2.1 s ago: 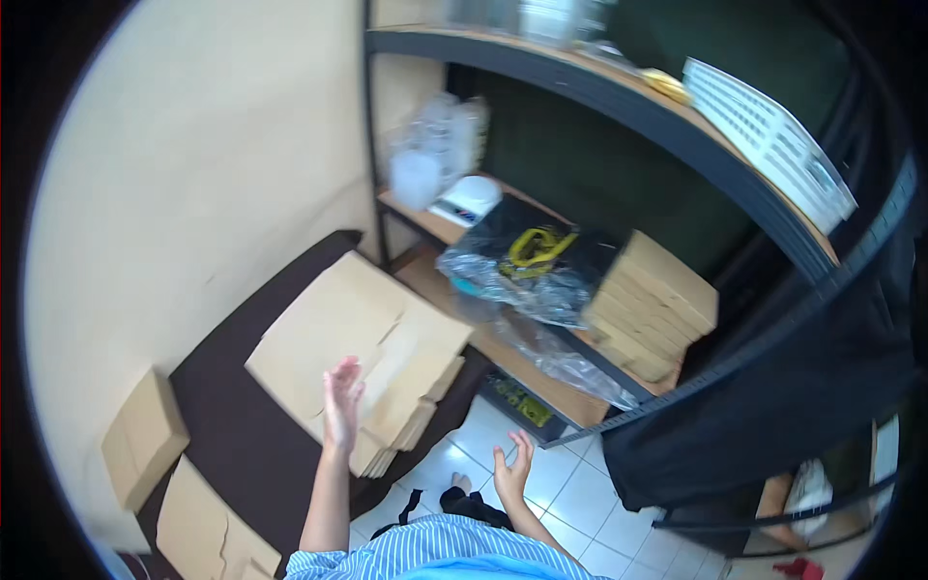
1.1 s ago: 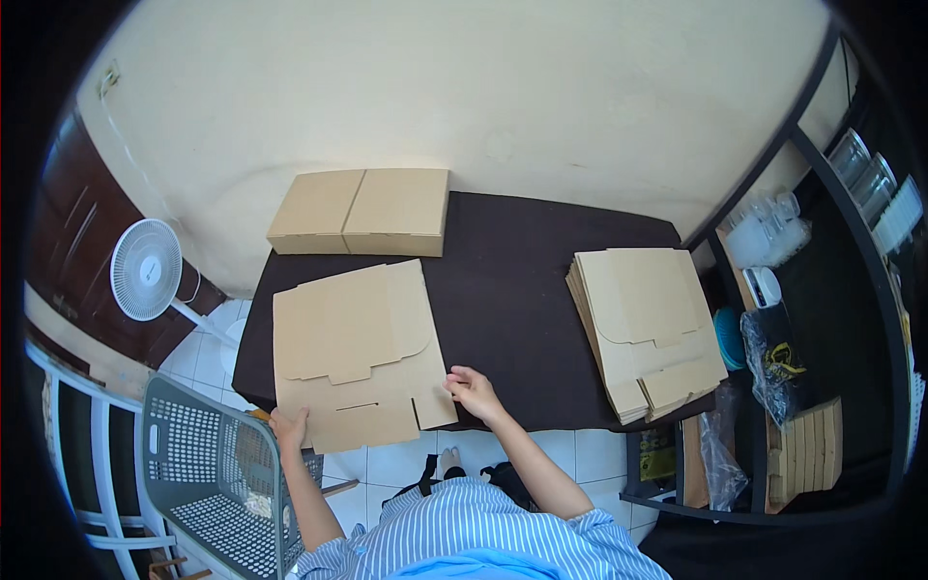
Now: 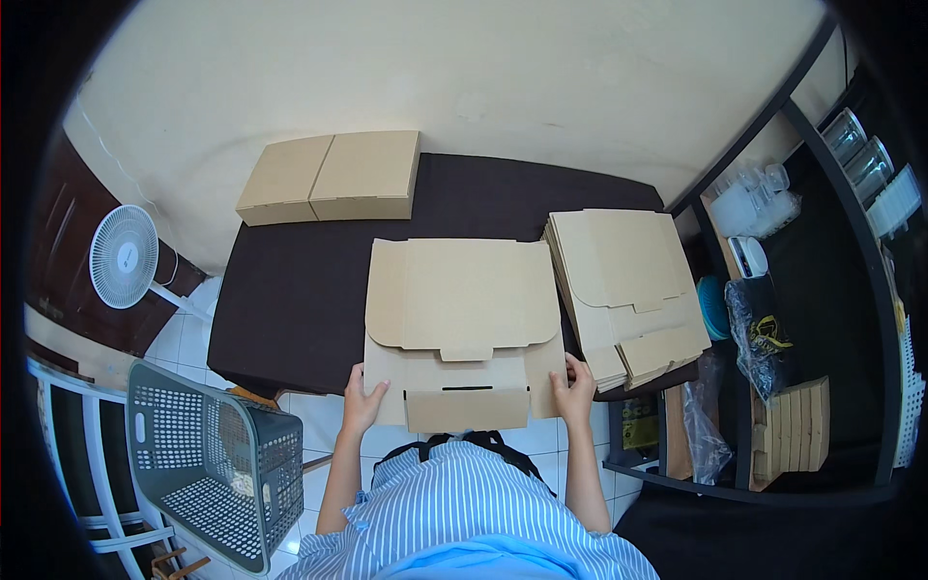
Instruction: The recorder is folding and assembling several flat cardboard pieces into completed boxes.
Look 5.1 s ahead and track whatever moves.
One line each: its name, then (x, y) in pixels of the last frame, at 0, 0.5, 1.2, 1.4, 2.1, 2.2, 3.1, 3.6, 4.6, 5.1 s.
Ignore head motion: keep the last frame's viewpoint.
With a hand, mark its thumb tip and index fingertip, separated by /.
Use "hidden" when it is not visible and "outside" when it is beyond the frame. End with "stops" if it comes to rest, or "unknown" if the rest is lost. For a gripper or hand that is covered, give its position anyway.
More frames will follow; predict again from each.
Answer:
brown cardboard folding box: (464, 333) (461, 332) (457, 312) (458, 313) (458, 309) (458, 309) (460, 308) (458, 312) stops
left hand: (387, 381)/(374, 366) (380, 384)/(366, 367) (378, 384)/(367, 366) (378, 384)/(368, 365) (371, 336)/(355, 307) (392, 308)/(380, 281) (386, 402)/(355, 375) (375, 416)/(345, 401) (428, 412)/(441, 400) (430, 405)/(426, 393)
right hand: (555, 373)/(563, 357) (494, 379)/(499, 348) (486, 323)/(483, 292) (492, 387)/(492, 354) (522, 308)/(534, 283) (515, 305)/(526, 279) (538, 403)/(549, 383) (502, 445)/(500, 401) (511, 411)/(501, 398) (475, 398)/(478, 391)

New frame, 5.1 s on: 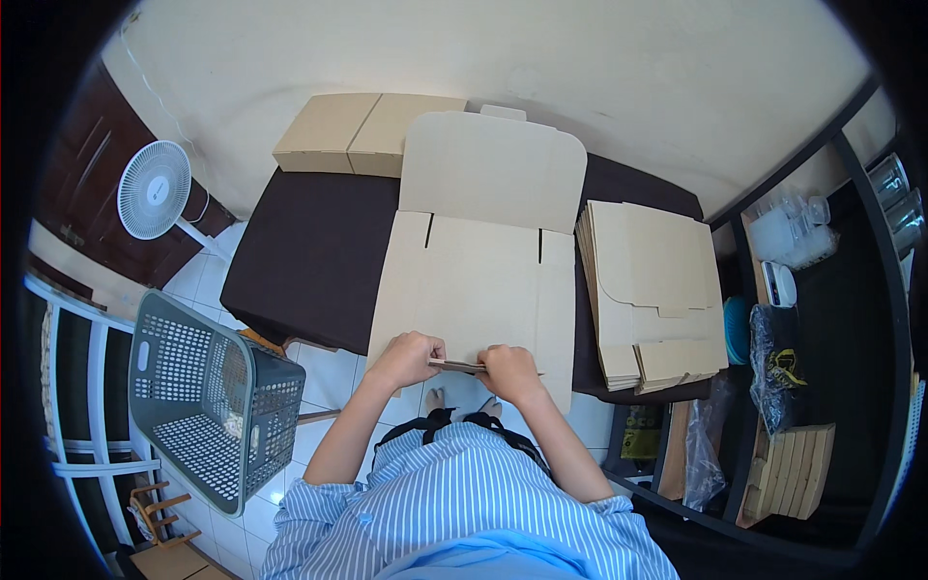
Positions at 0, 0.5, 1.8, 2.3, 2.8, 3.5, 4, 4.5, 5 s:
left hand: (434, 373)/(433, 360) (363, 370)/(357, 355) (423, 374)/(423, 365) (427, 375)/(433, 367) (431, 388)/(433, 366) (436, 395)/(433, 367) (439, 393)/(436, 367) (445, 405)/(437, 363) (429, 376)/(434, 360)
right hand: (481, 374)/(485, 367) (483, 373)/(484, 371) (483, 421)/(483, 420) (517, 424)/(570, 384) (522, 424)/(550, 392) (545, 256)/(563, 234) (553, 277)/(582, 241) (545, 400)/(561, 350) (546, 375)/(542, 361)

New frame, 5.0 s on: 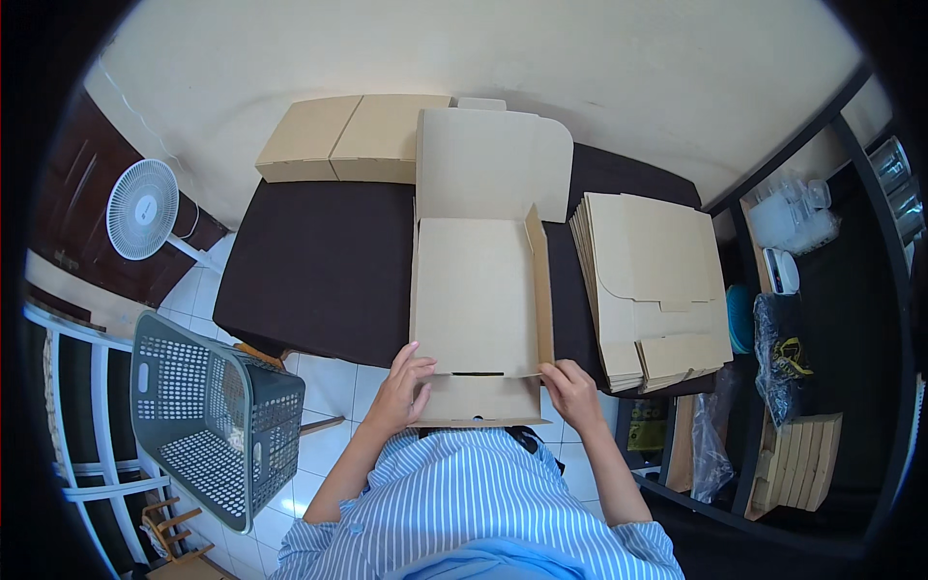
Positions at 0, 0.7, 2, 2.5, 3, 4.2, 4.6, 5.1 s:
left hand: (426, 386)/(430, 370) (420, 390)/(433, 367) (428, 407)/(420, 396) (430, 380)/(422, 359) (430, 371)/(414, 336) (436, 370)/(434, 343) (463, 367)/(470, 353) (462, 365)/(468, 363)
right hand: (546, 379)/(541, 365) (545, 390)/(535, 350) (544, 395)/(545, 342) (536, 375)/(538, 353) (534, 363)/(540, 351) (531, 364)/(550, 321) (511, 363)/(498, 352) (514, 365)/(507, 363)

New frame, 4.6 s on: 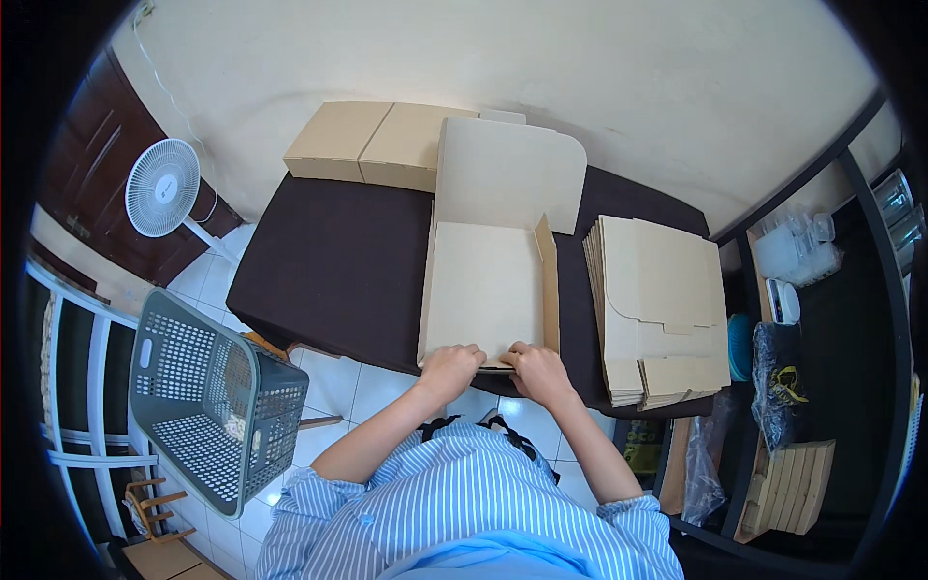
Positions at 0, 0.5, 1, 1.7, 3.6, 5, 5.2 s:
brown cardboard folding box: (492, 278) (491, 277) (492, 277) (488, 289) (490, 325) (492, 312) (491, 313)
left hand: (470, 373)/(478, 360) (469, 370)/(475, 369) (488, 374)/(490, 356) (429, 243)/(423, 232) (451, 279)/(420, 262) (423, 270)/(419, 257) (421, 279)/(418, 271)
right hand: (517, 372)/(505, 360) (520, 374)/(512, 372) (497, 370)/(502, 349) (553, 271)/(552, 253) (537, 288)/(557, 275) (576, 298)/(574, 281) (577, 301)/(598, 269)

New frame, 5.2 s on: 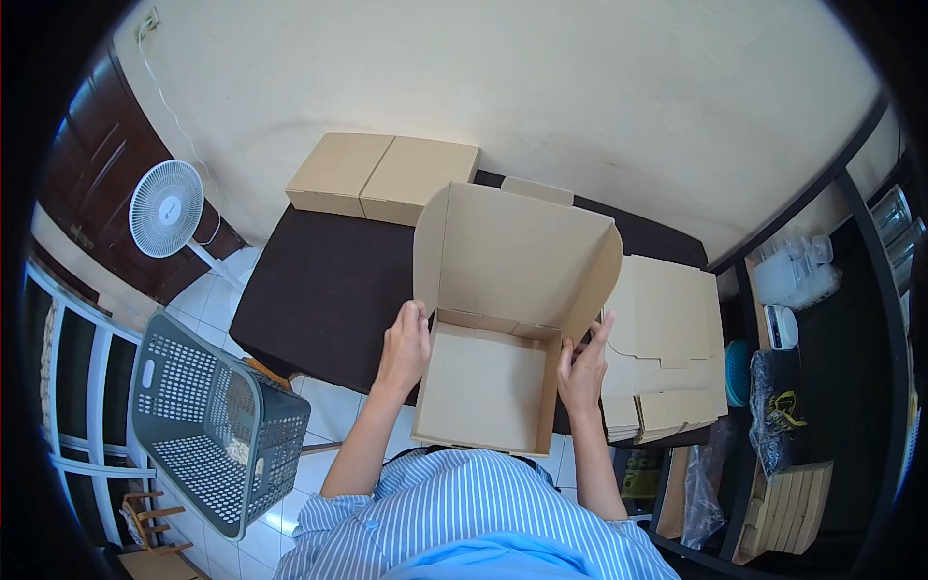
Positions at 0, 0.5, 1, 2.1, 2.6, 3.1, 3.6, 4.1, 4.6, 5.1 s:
brown cardboard folding box: (490, 355) (489, 366) (495, 369) (491, 377) (492, 369) (492, 368) (492, 368) (507, 350) (520, 235) (513, 199)
left hand: (421, 321)/(418, 313) (444, 348)/(435, 301) (437, 397)/(435, 330) (451, 439)/(433, 374) (454, 433)/(429, 371) (454, 434)/(429, 373) (440, 421)/(427, 376) (445, 391)/(432, 361) (487, 276)/(440, 275) (488, 247)/(453, 245)
right hand: (574, 342)/(595, 311) (560, 364)/(573, 329) (545, 413)/(570, 364) (499, 460)/(510, 423) (499, 447)/(507, 417) (498, 445)/(506, 417) (500, 446)/(501, 424) (535, 419)/(562, 391) (541, 296)/(573, 277) (540, 261)/(563, 245)

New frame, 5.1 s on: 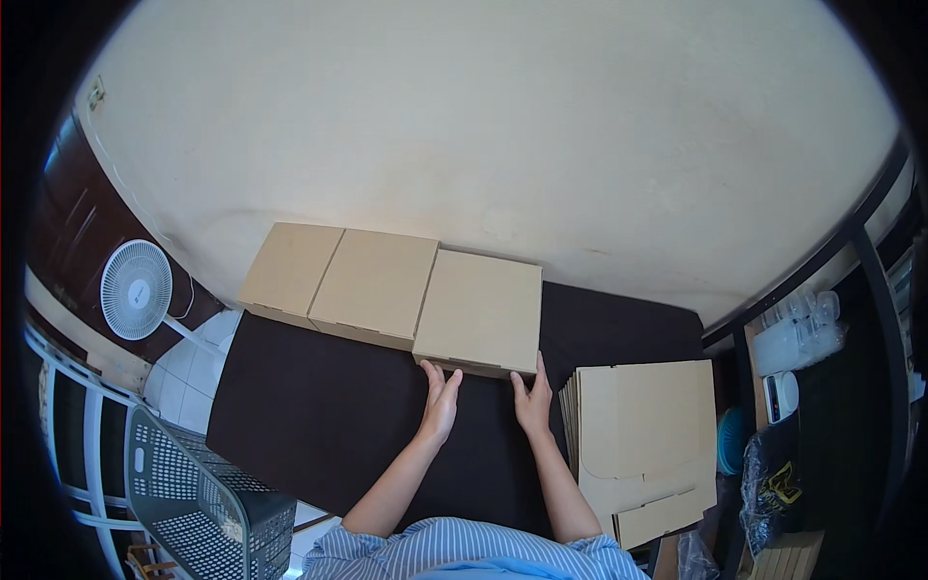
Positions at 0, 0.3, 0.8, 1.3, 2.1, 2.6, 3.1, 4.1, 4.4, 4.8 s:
brown cardboard folding box: (645, 449) (645, 449) (645, 449) (643, 455) (645, 486) (609, 502) (457, 490) (441, 466) (447, 475) (449, 455)
left hand: (454, 369)/(418, 358) (449, 352)/(413, 346) (449, 438)/(418, 399) (458, 514)/(436, 473) (583, 530)/(574, 511) (532, 538)/(526, 499) (363, 505)/(349, 469) (380, 446)/(358, 428) (376, 443)/(355, 425) (389, 343)/(347, 321)
right hand: (514, 374)/(541, 351) (513, 361)/(539, 342) (570, 476)/(594, 457) (637, 517)/(682, 519) (654, 555)/(687, 550) (668, 557)/(670, 546) (518, 568)/(526, 547) (518, 547)/(531, 535) (538, 537)/(556, 529) (538, 539)/(552, 532)

